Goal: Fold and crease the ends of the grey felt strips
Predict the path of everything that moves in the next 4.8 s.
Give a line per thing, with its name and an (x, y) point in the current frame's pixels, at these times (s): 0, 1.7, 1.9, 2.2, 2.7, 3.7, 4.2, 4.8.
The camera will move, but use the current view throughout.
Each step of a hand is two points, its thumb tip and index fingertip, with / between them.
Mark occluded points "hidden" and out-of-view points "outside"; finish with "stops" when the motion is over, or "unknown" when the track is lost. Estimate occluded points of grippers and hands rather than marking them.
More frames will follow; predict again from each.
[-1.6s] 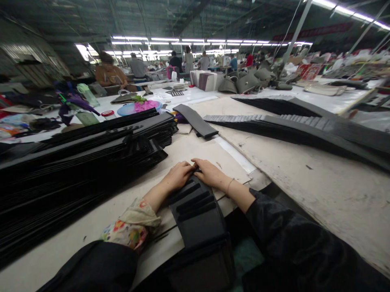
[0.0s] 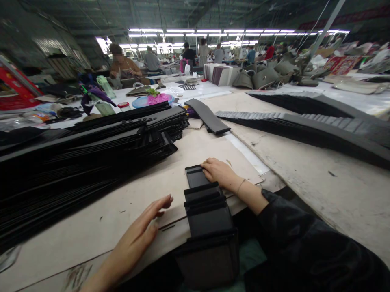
stack of dark grey felt strips with folded ends: (209, 223) hidden (212, 173) (137, 220) (146, 214) (139, 223) (79, 222) (120, 205)

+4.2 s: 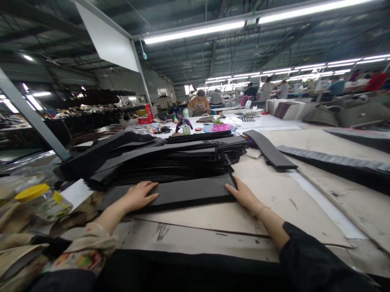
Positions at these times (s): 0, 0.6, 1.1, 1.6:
stack of dark grey felt strips with folded ends: (174, 193) (187, 196) (191, 195) (193, 195)
left hand: (152, 190)/(152, 180) (179, 150)/(177, 141) (170, 142)/(176, 141) (188, 148)/(189, 145)
right hand: (229, 183)/(232, 175) (233, 187)/(235, 182) (235, 188)/(237, 183) (235, 189)/(238, 185)

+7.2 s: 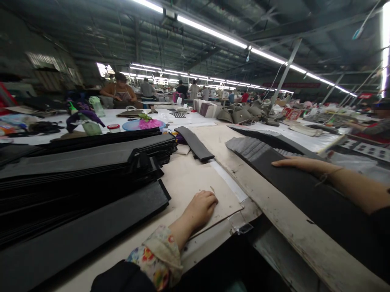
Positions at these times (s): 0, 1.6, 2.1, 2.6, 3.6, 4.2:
fanned stack of grey felt strips with glued ends: hidden (245, 213) (222, 231) (209, 244) (191, 212) (192, 214)
loose dark grey felt strip: (195, 142) (195, 142) (195, 142) (195, 142) hidden (211, 148)
left hand: (215, 205)/(218, 205) outside/(273, 271) unknown

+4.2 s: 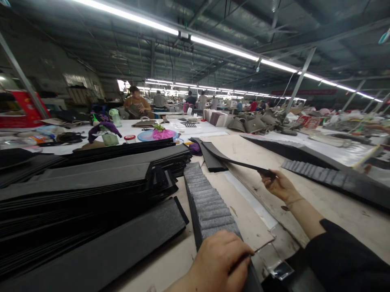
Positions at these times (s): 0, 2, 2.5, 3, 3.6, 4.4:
fanned stack of grey felt strips with glued ends: (222, 251) outside outside outside outside outside

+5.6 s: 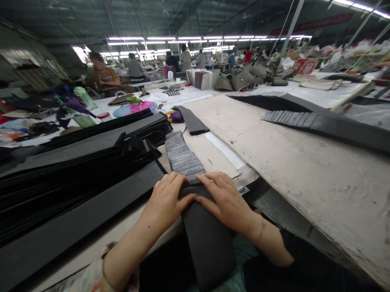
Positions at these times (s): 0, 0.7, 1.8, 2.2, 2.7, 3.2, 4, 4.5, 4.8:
left hand: (192, 195)/(188, 187) (193, 197)/(187, 195) (195, 183)/(196, 180) (198, 184)/(198, 180) (194, 185)/(202, 180) (194, 188)/(206, 184) (190, 197)/(190, 185) (187, 199)/(187, 193) (183, 202)/(188, 193)
right hand: (200, 200)/(194, 181) (196, 201)/(189, 190) (200, 207)/(197, 191) (202, 208)/(197, 191) (200, 209)/(196, 194) (200, 210)/(196, 194) (200, 196)/(194, 176) (194, 197)/(189, 190) (195, 197)/(190, 193)

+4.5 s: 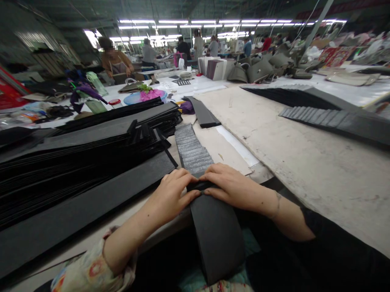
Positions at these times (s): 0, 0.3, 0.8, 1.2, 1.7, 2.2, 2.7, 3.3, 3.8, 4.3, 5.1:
left hand: (198, 193)/(198, 186) (194, 196)/(199, 186) (187, 178)/(190, 173) (197, 166)/(195, 171) (209, 174)/(213, 165) (209, 175)/(215, 173) (208, 178)/(215, 177) (196, 182)/(202, 174) (192, 184)/(195, 180) (182, 189)/(191, 183) (202, 173)/(201, 170)
right hand: (206, 192)/(201, 184) (207, 191)/(201, 187) (203, 196)/(200, 182) (205, 197)/(202, 182) (206, 199)/(201, 187) (206, 201)/(202, 191) (218, 186)/(218, 169) (210, 185)/(210, 169) (199, 186)/(197, 179) (200, 187)/(202, 184) (203, 191)/(202, 183)

